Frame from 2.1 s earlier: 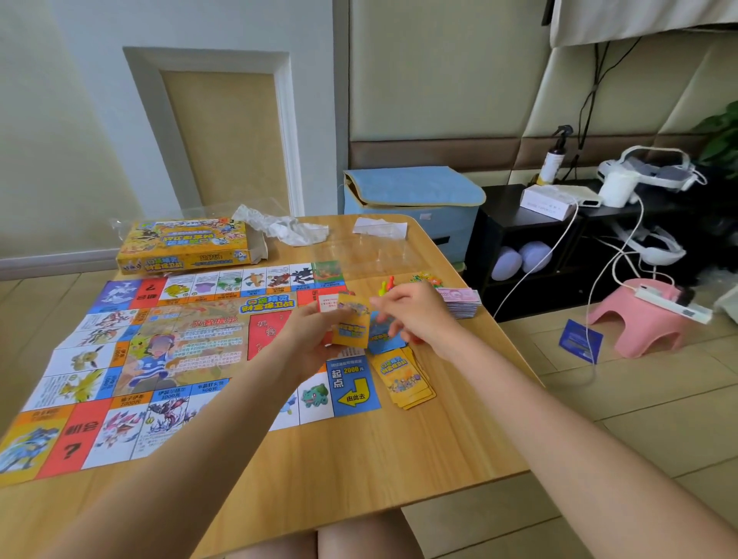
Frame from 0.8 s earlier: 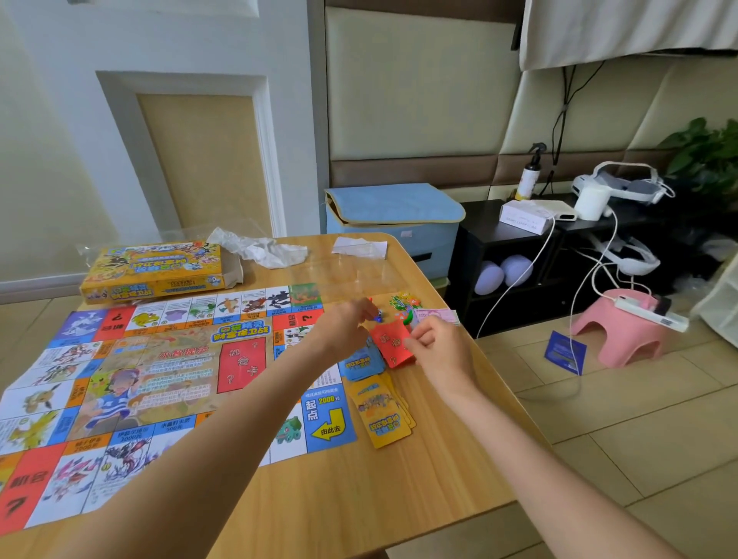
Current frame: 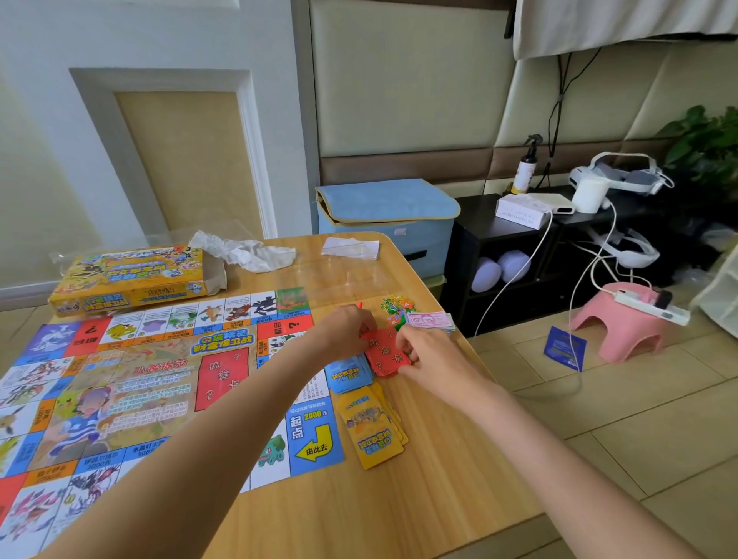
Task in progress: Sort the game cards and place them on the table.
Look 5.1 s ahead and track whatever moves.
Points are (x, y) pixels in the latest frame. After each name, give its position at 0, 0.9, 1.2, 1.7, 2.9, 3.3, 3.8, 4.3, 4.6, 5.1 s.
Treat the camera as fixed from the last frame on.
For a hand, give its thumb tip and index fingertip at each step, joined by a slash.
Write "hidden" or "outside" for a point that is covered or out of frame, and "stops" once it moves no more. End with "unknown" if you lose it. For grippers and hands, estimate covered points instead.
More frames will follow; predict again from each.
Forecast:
stack of game banknotes: (430, 323) (423, 332) (421, 337) (425, 339) (437, 356) (435, 352) (437, 357) (426, 343) (428, 336) (413, 322)
left hand: (362, 335)/(372, 324) (386, 337)/(402, 331) (374, 348)/(400, 336) (386, 331)/(399, 321) (415, 328)/(419, 324) (416, 344)/(410, 335) (434, 363)/(418, 335) (353, 334)/(369, 311) (344, 363)/(352, 330) (353, 386)/(353, 330)
right hand: (397, 363)/(396, 350) (424, 332)/(417, 319) (425, 340)/(415, 328) (427, 344)/(417, 321) (445, 360)/(427, 344) (439, 361)/(420, 330) (444, 357)/(422, 334) (457, 344)/(436, 329) (455, 343)/(442, 333) (422, 329)/(420, 327)

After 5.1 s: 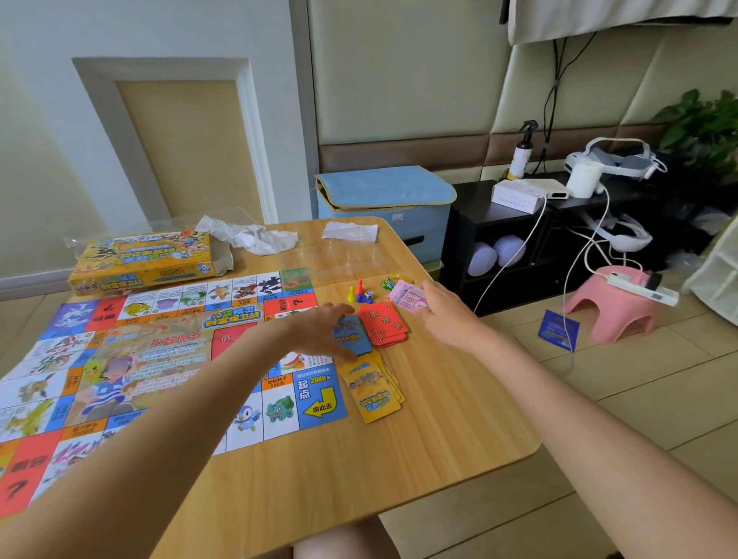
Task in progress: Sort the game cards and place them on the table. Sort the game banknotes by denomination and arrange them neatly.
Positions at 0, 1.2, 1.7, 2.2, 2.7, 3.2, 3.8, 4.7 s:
stack of game banknotes: (409, 297) (390, 347) (380, 309) (388, 303) (359, 292) (369, 309) (381, 321) (371, 324)
pink banknote: hidden hidden hidden (403, 291) (429, 287) (422, 320) stops
green banknote: hidden hidden hidden hidden (367, 291) (376, 308) (402, 324) (436, 348)
left hand: (354, 354)/(354, 305) (379, 412)/(356, 363) (394, 298)/(413, 300) (389, 296)/(401, 289) (366, 286)/(367, 275) (381, 305)/(380, 299) (395, 321)/(402, 311) (391, 312)/(395, 313)
right hand: (418, 302)/(416, 301) (390, 357)/(371, 343) (380, 313)/(363, 308) (398, 295)/(399, 303) (429, 291)/(429, 288) (422, 320)/(435, 304) (409, 315)/(414, 310) (445, 335)/(469, 338)

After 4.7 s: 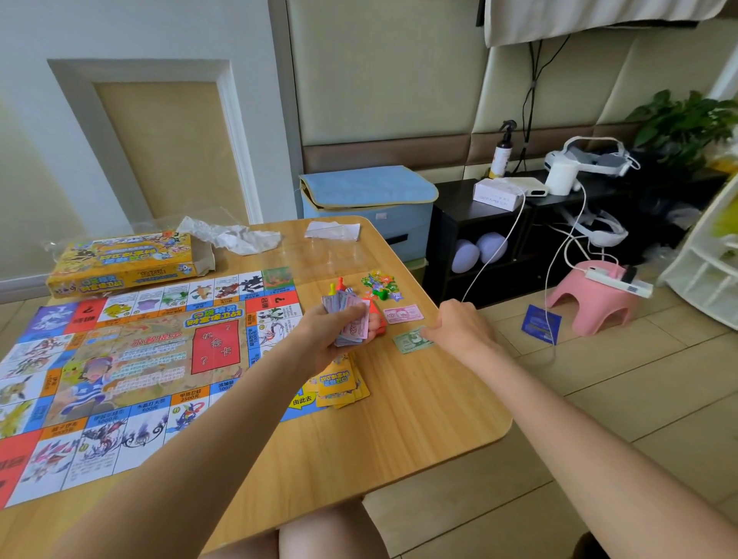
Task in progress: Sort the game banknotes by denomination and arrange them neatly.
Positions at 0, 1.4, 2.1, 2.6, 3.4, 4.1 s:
stack of game banknotes: (348, 318) (351, 318) (362, 330) (380, 331) (383, 353) (351, 305)
blue banknote: hidden (360, 325) (428, 363) (433, 368) stops
purple banknote: hidden hidden (375, 334) (400, 341) (456, 401) (454, 402)
pink banknote: hidden hidden hidden hidden (402, 363) (406, 308)
left hand: (368, 306)/(371, 307) (368, 321)/(366, 316) (376, 343)/(379, 333) (398, 340)/(400, 336) (399, 369)/(396, 358) (366, 316)/(368, 307)
right hand: (422, 327)/(444, 330) (389, 286)/(396, 296) (434, 355)/(435, 349) (400, 343)/(402, 330) (454, 392)/(460, 381) (416, 299)/(419, 289)

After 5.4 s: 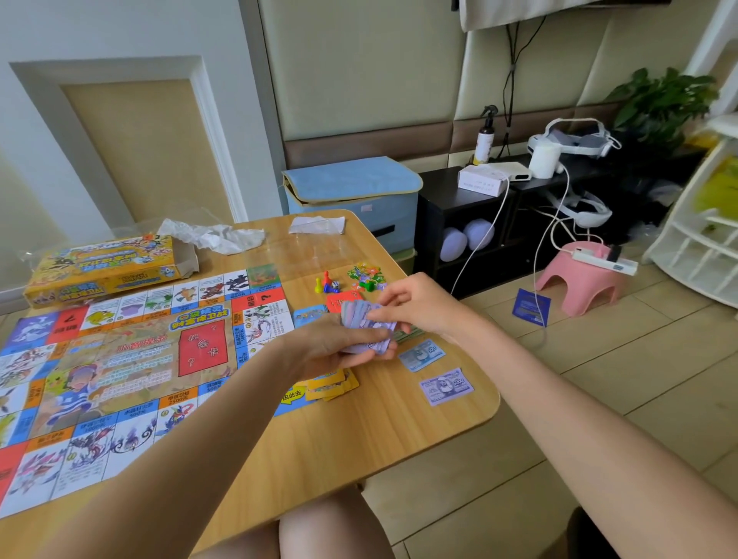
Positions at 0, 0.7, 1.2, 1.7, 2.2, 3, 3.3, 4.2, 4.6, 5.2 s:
stack of game banknotes: (366, 325) (367, 334) (377, 341) (381, 341) (358, 329) (377, 340) (388, 348) (357, 316) (358, 325) (385, 341)
purple banknote: (375, 326) (396, 356) (443, 390) (448, 395) (448, 395) (448, 395) hidden hidden hidden hidden
blue banknote: hidden (378, 333) (387, 344) (402, 351) (420, 358) stops
purple banknote: hidden hidden hidden hidden (372, 336) (429, 378) (446, 390) stops
green banknote: hidden hidden hidden hidden hidden (389, 347) (400, 358) (405, 329) hidden hidden
purple banknote: hidden hidden hidden hidden hidden hidden hidden (372, 323) (380, 335) (424, 373)
left hand: (388, 331)/(392, 328) (382, 352)/(381, 338) (397, 353)/(393, 343) (405, 351)/(399, 343) (373, 336)/(365, 331) (397, 351)/(390, 338) (407, 361)/(400, 348) (371, 327)/(364, 317) (373, 329)/(367, 322) (406, 351)/(400, 342)
right hand: (367, 316)/(372, 313) (404, 347)/(406, 334) (450, 382)/(453, 371) (399, 335)/(410, 337) (423, 352)/(429, 341) (435, 368)/(433, 359) (429, 365)/(440, 354) (393, 302)/(400, 307) (386, 326)/(385, 314) (414, 360)/(444, 364)

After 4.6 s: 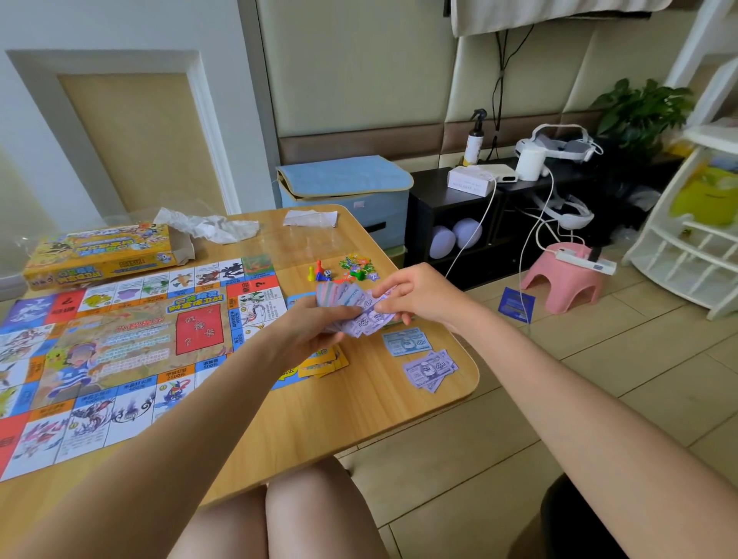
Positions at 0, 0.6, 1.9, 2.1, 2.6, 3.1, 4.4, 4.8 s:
stack of game banknotes: (348, 308) (374, 321) (380, 305) (379, 305) (381, 314) (370, 306) (358, 294) (348, 295)
purple banknote: (369, 317) (409, 349) (430, 370) (430, 370) hidden hidden hidden hidden
purple banknote: hidden hidden (404, 325) (410, 329) (431, 374) stops
left hand: (362, 311)/(357, 306) (393, 330)/(388, 322) (398, 310)/(393, 305) (396, 314)/(392, 307) (398, 325)/(396, 317) (381, 298)/(381, 299) (374, 300)/(372, 292) (366, 291)/(360, 287)
right hand: (375, 309)/(374, 298) (400, 338)/(427, 342) (402, 317)/(421, 325) (409, 318)/(434, 335) (418, 355)/(465, 352) (391, 307)/(400, 308) (389, 304)/(396, 299) (405, 307)/(414, 315)

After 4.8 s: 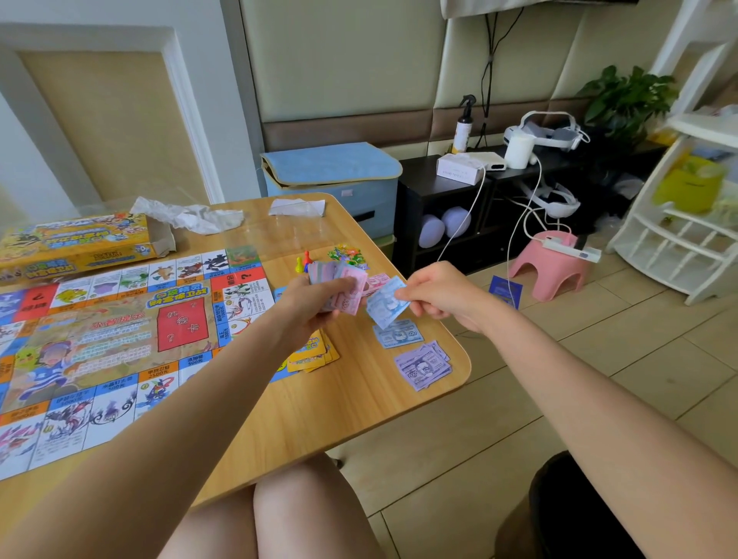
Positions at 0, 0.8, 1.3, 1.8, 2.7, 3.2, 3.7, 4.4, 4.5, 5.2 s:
stack of game banknotes: (338, 287) (350, 297) (318, 277) (333, 292) (359, 311) (352, 309) (343, 302) (342, 299) (342, 298) (348, 293)
blue banknote: (387, 302) (399, 336) (399, 336) (399, 336) (399, 326) (398, 329) (403, 330) hidden hidden hidden
pink banknote: (352, 290) (368, 313) (374, 273) (374, 283) (374, 283) (374, 283) (374, 283) (374, 283) (374, 283) hidden
blue banknote: hidden hidden (331, 281) (343, 297) (367, 316) (360, 312) (383, 312) (404, 331) stops
purple banknote: hidden hidden hidden hidden hidden hidden (353, 306) (350, 302) (350, 301) (377, 303)
left hand: (357, 282)/(350, 278) (373, 302)/(366, 303) (327, 275)/(324, 272) (342, 289)/(339, 284) (368, 314)/(360, 307) (362, 309)/(358, 303) (361, 307)/(357, 302) (357, 302)/(347, 297) (360, 301)/(354, 297) (362, 295)/(358, 288)
right hand: (396, 298)/(406, 306) (373, 300)/(380, 305) (387, 261)/(383, 262) (380, 315)/(379, 301) (401, 339)/(387, 315) (394, 329)/(388, 310) (393, 308)/(403, 313) (404, 296)/(382, 301) (405, 291)/(383, 295) (385, 296)/(381, 289)

